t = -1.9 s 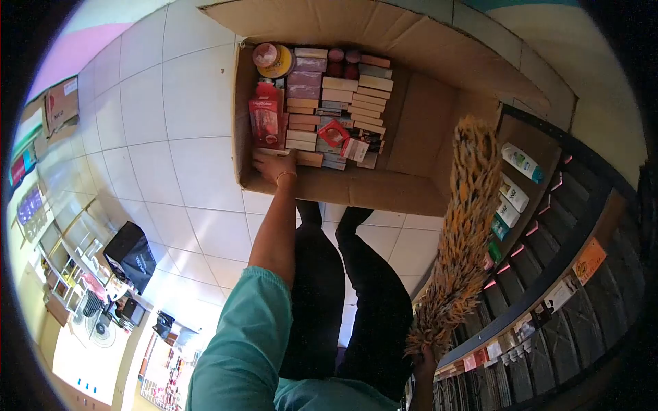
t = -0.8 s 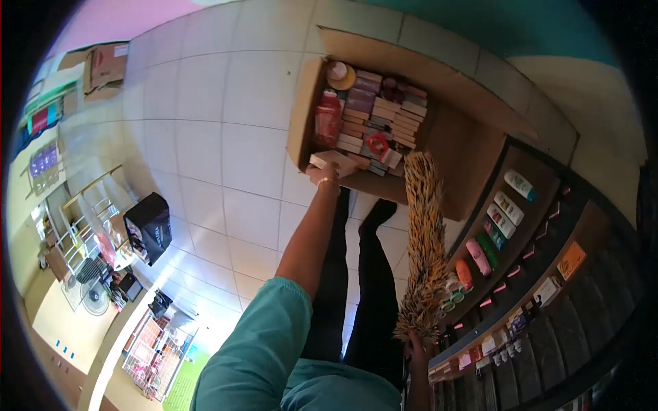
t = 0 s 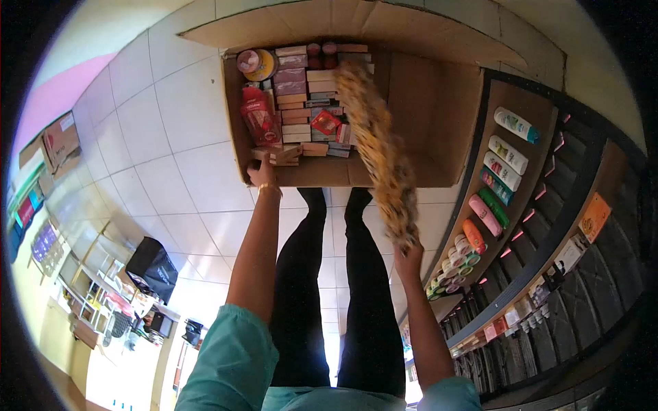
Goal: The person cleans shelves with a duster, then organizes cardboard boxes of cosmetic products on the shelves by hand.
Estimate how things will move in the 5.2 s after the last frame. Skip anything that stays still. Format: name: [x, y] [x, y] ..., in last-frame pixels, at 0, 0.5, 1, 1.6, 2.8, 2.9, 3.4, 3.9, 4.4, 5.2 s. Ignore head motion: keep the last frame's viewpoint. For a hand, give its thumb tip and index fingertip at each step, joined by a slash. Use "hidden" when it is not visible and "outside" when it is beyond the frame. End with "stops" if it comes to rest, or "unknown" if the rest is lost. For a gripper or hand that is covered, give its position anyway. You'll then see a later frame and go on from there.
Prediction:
orange and grey fluffy duster: [382, 159] [401, 141] [413, 161] hidden hidden hidden hidden hidden hidden hidden
empty brown cardboard box: hidden hidden hidden [360, 391] [360, 391] [360, 391] [362, 391] [362, 388] [329, 395] [286, 382]
left hand: [267, 152]/[251, 160] [283, 179]/[249, 162] [293, 254]/[292, 227] [358, 369]/[358, 358] [374, 410]/[376, 410] outside [371, 408]/[377, 406] [359, 405]/[360, 403] [306, 410]/[305, 409] [272, 399]/[271, 396]
right hand: [397, 237]/[401, 228] [389, 197]/[401, 186] [407, 296]/[441, 292] [312, 388]/[315, 381] [306, 404]/[306, 401] [311, 406]/[310, 403] outside/[342, 406] [346, 409]/[351, 406] outside/[343, 410] [318, 406]/[317, 401]

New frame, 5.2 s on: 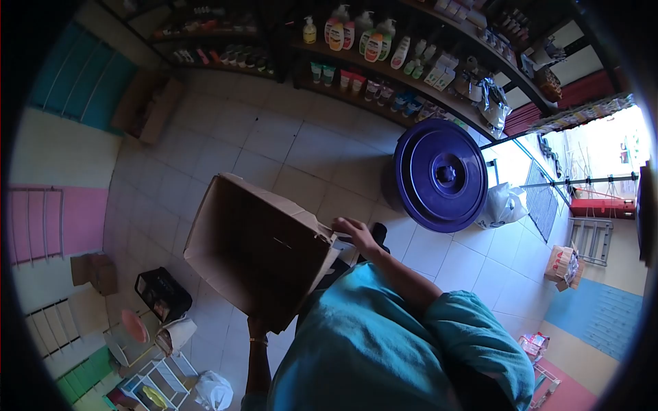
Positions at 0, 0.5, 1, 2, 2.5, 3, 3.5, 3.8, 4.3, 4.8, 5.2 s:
empty brown cardboard box: [261, 250] [266, 222] [279, 195] [272, 221] [224, 278] [161, 301] [111, 316] [87, 335] [80, 366] [87, 385] [102, 394]
purple plastic bucket with lid: [439, 176] [439, 176] [439, 176] [410, 177] [293, 145] [160, 154] [109, 181] [73, 209] [52, 267] [57, 314] [71, 337]
left hand: [262, 310]/[265, 308] [277, 279]/[278, 276] [293, 247]/[289, 243] [282, 277]/[279, 276] [229, 339]/[224, 335] [158, 357]/[156, 354] [102, 352]/[103, 351] [79, 361]/[80, 362] [69, 375]/[73, 380] unknown
right hand: [341, 221]/[337, 221] [410, 229]/[406, 231] [432, 216]/[421, 231] [437, 185]/[438, 190] [309, 144]/[321, 140] [136, 130]/[148, 119] [74, 175]/[81, 168] [43, 202]/[50, 197] [32, 260]/[35, 260] [40, 308]/[42, 308] [57, 335]/[60, 335]

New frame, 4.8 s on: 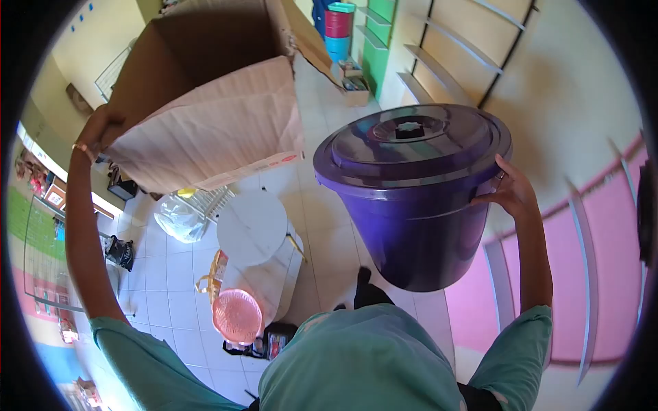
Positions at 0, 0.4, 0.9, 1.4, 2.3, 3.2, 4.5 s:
empty brown cardboard box: [206, 98] [253, 54] [239, 59] [222, 58] [200, 55] [184, 42] [179, 40]
purple plastic bucket with lid: [415, 190] [375, 107] [336, 68] [308, 49] [266, 46] [233, 35] [202, 33]
left hand: [119, 113]/[125, 109] [193, 71]/[195, 70] [203, 69]/[203, 69] [198, 68]/[198, 68] [186, 60]/[185, 62] [175, 46]/[174, 47] [169, 40]/[169, 41]
right hand: [500, 153]/[488, 153] [413, 73]/[409, 79] [354, 45]/[353, 49] [321, 31]/[321, 34] [268, 34]/[271, 38] [236, 27]/[239, 28] [203, 28]/[205, 29]

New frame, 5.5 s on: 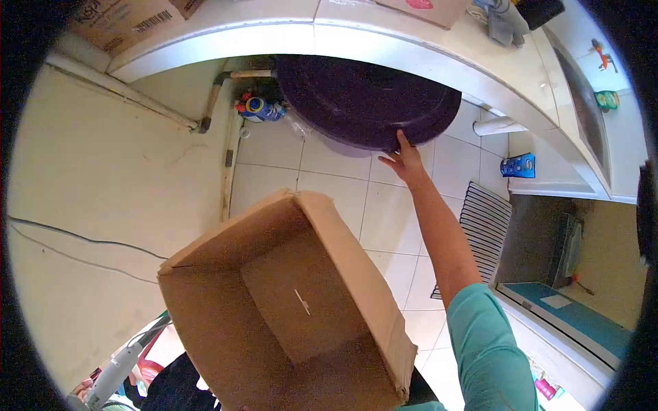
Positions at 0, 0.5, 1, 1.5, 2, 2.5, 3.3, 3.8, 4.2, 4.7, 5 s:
empty brown cardboard box: [288, 308] [321, 279] [470, 279] [529, 271] [458, 176] [451, 147] [457, 141] [463, 142] [463, 142] [463, 142] hidden
purple plastic bucket with lid: [365, 103] [371, 116] [371, 116] [371, 116] [371, 116] [371, 116] [371, 116] [371, 116] [371, 116] [371, 116] hidden
left hand: outside/[233, 398] [248, 381]/[242, 361] [402, 338]/[403, 311] [508, 332]/[500, 301] [421, 348]/[414, 330] [429, 334]/[423, 317] [425, 329]/[421, 312] [410, 341]/[404, 327] [385, 344]/[376, 332] [485, 385]/[482, 377] [493, 389]/[490, 383]
right hand: [399, 130]/[395, 134] [451, 269]/[422, 249] [499, 356]/[515, 335] [551, 325]/[550, 317] [497, 219]/[496, 216] [480, 171]/[490, 174] [488, 156]/[494, 165] [441, 360]/[442, 355] [430, 408]/[429, 404] outside outside

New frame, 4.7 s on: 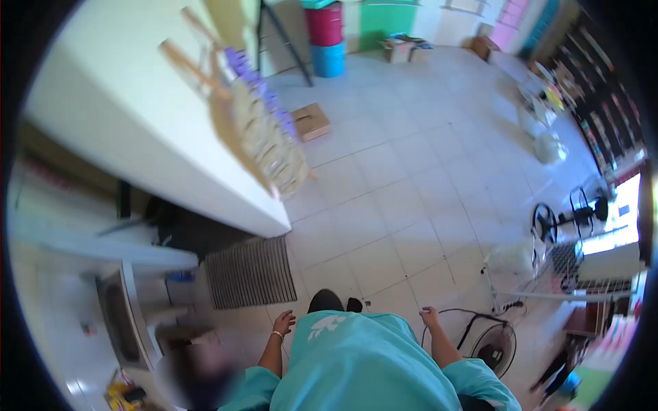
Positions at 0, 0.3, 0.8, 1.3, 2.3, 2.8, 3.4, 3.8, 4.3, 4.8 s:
left hand: [290, 314]/[291, 312] [310, 251]/[310, 251] [402, 140]/[400, 143] [436, 90]/[435, 94] [472, 51]/[469, 52] [471, 41]/[469, 43] [499, 37]/[497, 39] [500, 38]/[498, 39] [520, 45]/[519, 46] [535, 52]/[535, 53]
right hand: [419, 313]/[422, 309] [425, 261]/[427, 259] [459, 225]/[459, 229] [493, 126]/[493, 127] [514, 100]/[514, 102] [511, 55]/[511, 55] [524, 69]/[524, 71] [525, 45]/[525, 45] [538, 65]/[538, 67] [552, 73]/[552, 74]

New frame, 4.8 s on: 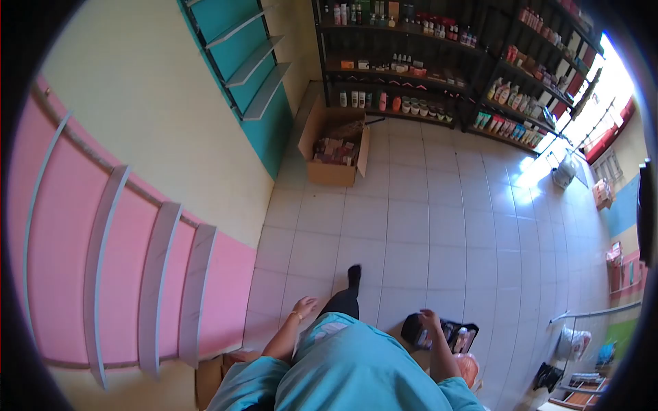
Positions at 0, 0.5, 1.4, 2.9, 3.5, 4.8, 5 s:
orange and grey fluffy duster: [347, 129] [347, 129] [347, 129] [347, 129] [347, 131] [288, 75] [296, 34]
small beige cosmetic box: hidden hidden hidden [346, 135] [345, 153] [340, 56] [337, 40]
left hand: [317, 301]/[318, 300] [346, 213]/[343, 217] [369, 138]/[370, 142] [373, 133]/[370, 136] [349, 161]/[344, 160] [333, 52]/[326, 59] [343, 44]/[330, 46]
right hand: [419, 316]/[420, 312] [438, 210]/[437, 208] [410, 4]/[398, 2] [391, 94]/[390, 95] [362, 126]/[360, 123] [343, 61]/[339, 66] [345, 39]/[339, 45]

